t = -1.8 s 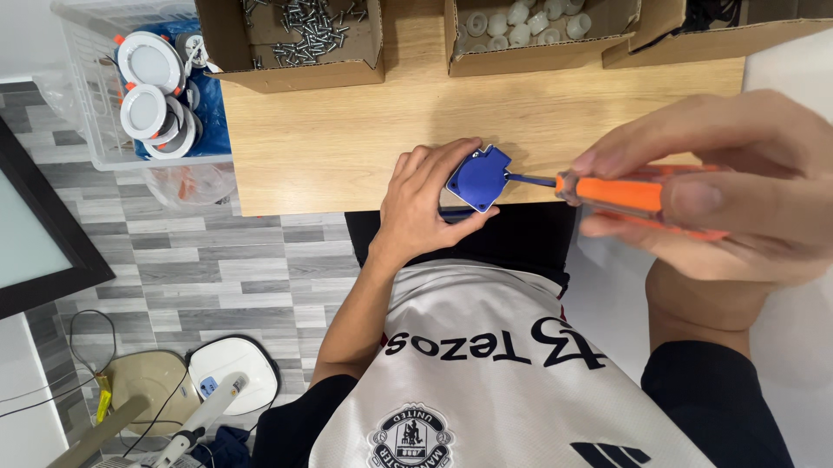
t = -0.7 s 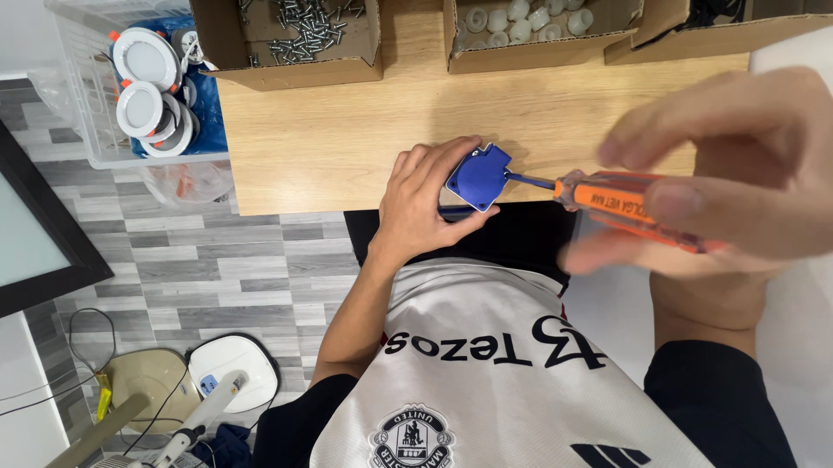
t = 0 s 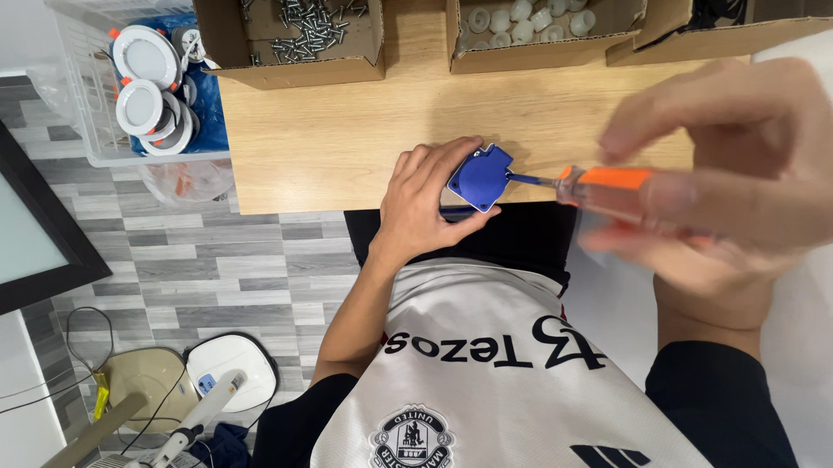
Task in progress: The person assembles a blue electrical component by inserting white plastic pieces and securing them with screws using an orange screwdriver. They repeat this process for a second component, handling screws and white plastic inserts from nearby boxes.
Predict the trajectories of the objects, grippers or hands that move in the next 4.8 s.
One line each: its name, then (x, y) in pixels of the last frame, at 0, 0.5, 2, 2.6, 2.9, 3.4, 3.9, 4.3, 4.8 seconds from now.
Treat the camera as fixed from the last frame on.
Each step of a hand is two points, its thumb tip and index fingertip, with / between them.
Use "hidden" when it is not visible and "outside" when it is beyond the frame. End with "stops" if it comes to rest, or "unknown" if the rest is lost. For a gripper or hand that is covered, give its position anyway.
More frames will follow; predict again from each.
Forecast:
orange-handled screwdriver: (617, 194) (601, 214) (602, 205) (604, 210) (600, 204) (601, 206) (597, 208) (598, 196) (597, 207)
right hand: (613, 225)/(637, 204) (630, 231)/(583, 196) (620, 209)/(584, 190) (635, 222)/(571, 200) (534, 213)/(618, 196) (592, 225)/(583, 178) (597, 197)/(617, 193) (582, 209)/(593, 189) (635, 216)/(568, 189)

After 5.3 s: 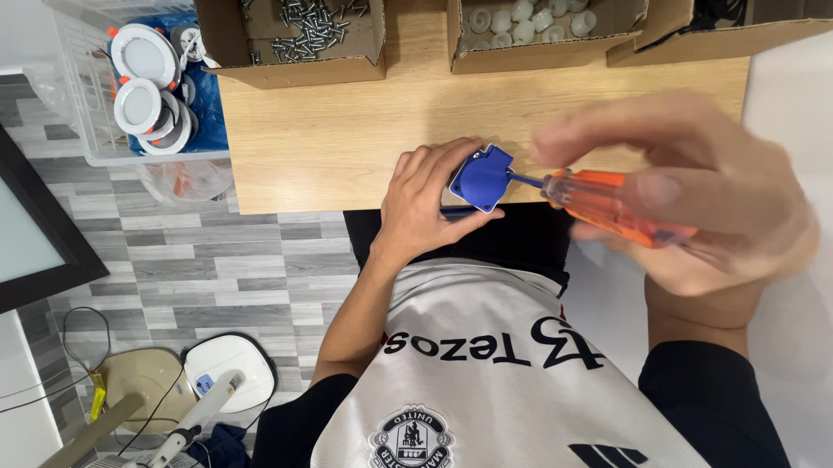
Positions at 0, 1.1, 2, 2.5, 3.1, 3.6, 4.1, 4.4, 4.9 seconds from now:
orange-handled screwdriver: (599, 200) (590, 173) (419, 12) outside (448, 20) (588, 195) (579, 242) (582, 238) (572, 222)
small metal screw: hidden hidden hidden hidden outside (405, 156) (413, 234) (402, 243) (416, 227)
left hand: (505, 214)/(478, 143) (509, 214)/(464, 147) (504, 215)/(465, 147) (504, 215)/(464, 147) (505, 228)/(466, 145) (390, 204)/(378, 177) (415, 233)/(413, 225) (406, 239)/(409, 230) (409, 233)/(411, 227)
right hand: (577, 207)/(626, 192) (550, 180)/(653, 115) (467, 24)/outside (392, 1)/outside (502, 36)/(582, 30) (658, 225)/(725, 219) (645, 270)/(708, 257) (654, 261)/(708, 245) (637, 237)/(681, 222)

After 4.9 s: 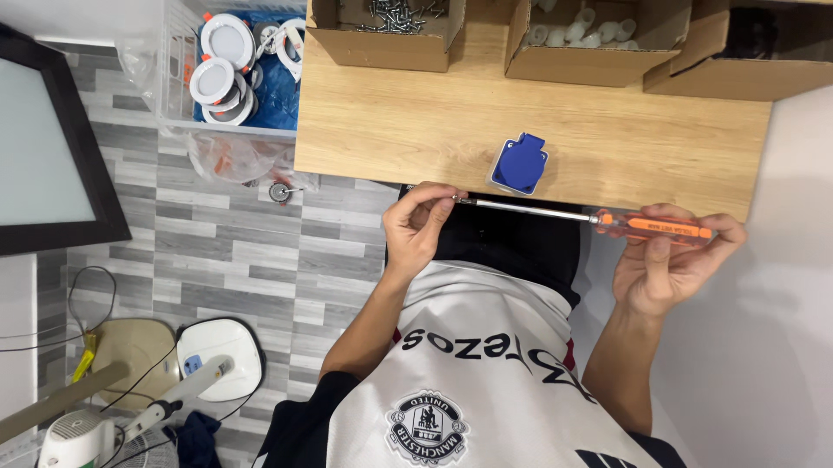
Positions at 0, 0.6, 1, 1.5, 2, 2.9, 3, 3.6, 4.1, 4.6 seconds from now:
orange-handled screwdriver: (599, 220) (604, 219) (640, 240) (685, 221) (696, 178) (696, 167) (694, 169) (691, 193) (687, 204) (684, 200)
blue-lidded electrical socket: (518, 165) (518, 165) (518, 165) (519, 166) (515, 178) stops
small metal screw: (457, 199) (469, 195) (494, 220) (520, 228) (541, 184) (548, 176) (549, 174) (547, 181) (546, 180) (548, 174)
left hand: (451, 200)/(454, 194) (463, 196)/(466, 193) (489, 219)/(494, 216) (517, 188)/(543, 152) (517, 196)/(538, 154) (530, 205)/(541, 150) stops
right hand: (660, 236)/(701, 228) (660, 236)/(704, 223) (709, 251)/(771, 229) (762, 225)/(777, 191) (822, 192)/(787, 148) (652, 167)/(737, 144) (649, 187)/(757, 128) (648, 227)/(720, 180) (714, 205)/(676, 182) (688, 231)/(703, 157)

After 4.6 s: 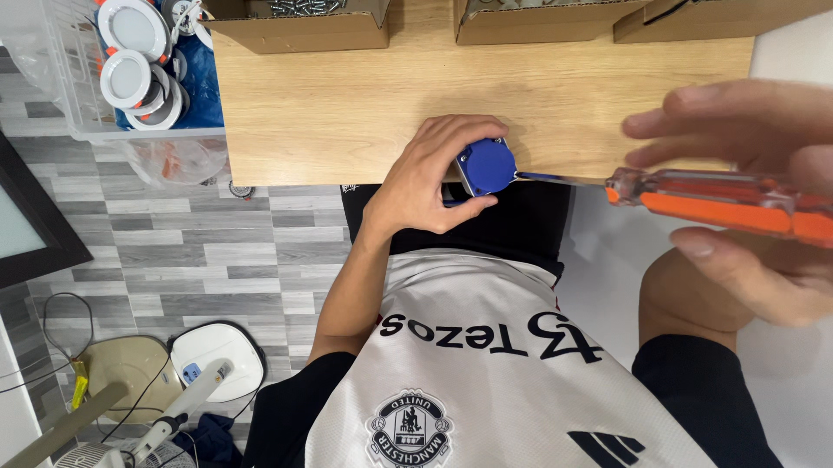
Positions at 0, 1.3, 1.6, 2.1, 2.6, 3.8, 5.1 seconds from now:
orange-handled screwdriver: (674, 196) (668, 206) (670, 198) (666, 217) (669, 198) (661, 196) (647, 198)
right hand: (680, 232)/(694, 144) (656, 216)/(663, 201) (584, 173)/(694, 192) (716, 241)/(634, 185) (589, 200)/(708, 192) (590, 190)/(721, 194) (620, 254)/(622, 158)

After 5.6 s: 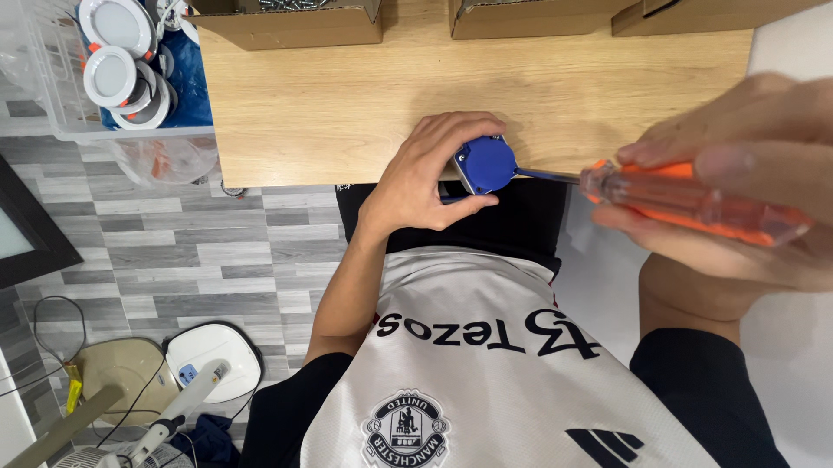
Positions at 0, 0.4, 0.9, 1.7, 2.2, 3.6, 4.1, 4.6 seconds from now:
orange-handled screwdriver: (657, 195) (652, 187) (658, 167) (657, 169) (651, 181) (657, 134) (626, 88) hidden
small metal screw: (517, 170) (518, 169) (519, 161) (519, 159) (522, 158) (516, 140) (506, 124) hidden
left hand: (501, 201)/(501, 133) (504, 203)/(502, 132) (507, 204)/(497, 128) (507, 206)/(495, 131) (509, 206)/(497, 131) (518, 199)/(479, 126) (531, 165)/(462, 133) (526, 163)/(458, 132)
right hand: (622, 201)/(633, 161) (565, 189)/(722, 198) (614, 200)/(613, 130) (687, 157)/(640, 163) (653, 193)/(612, 147) (560, 174)/(675, 83) (584, 81)/(725, 12) unknown

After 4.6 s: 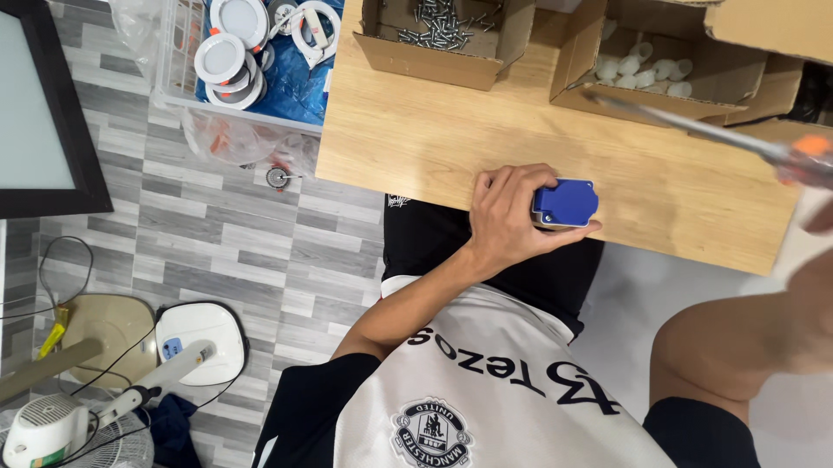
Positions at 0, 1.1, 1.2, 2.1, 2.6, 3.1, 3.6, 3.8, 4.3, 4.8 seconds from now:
orange-handled screwdriver: hidden (544, 24) (548, 22) (701, 144) (627, 233) (622, 240) (618, 236) (626, 238) (714, 279) (771, 237)
small metal screw: hidden hidden hidden (521, 71) (469, 190) (469, 199) (468, 203) (482, 209) (525, 268) (604, 225)
left hand: (603, 223)/(549, 182) (596, 224)/(552, 180) (597, 224)/(553, 179) (550, 229)/(522, 172) (491, 195)/(478, 179) (470, 202)/(465, 196) (465, 206)/(462, 197) (476, 209)/(476, 206) (542, 251)/(557, 232) (559, 230)/(609, 199)

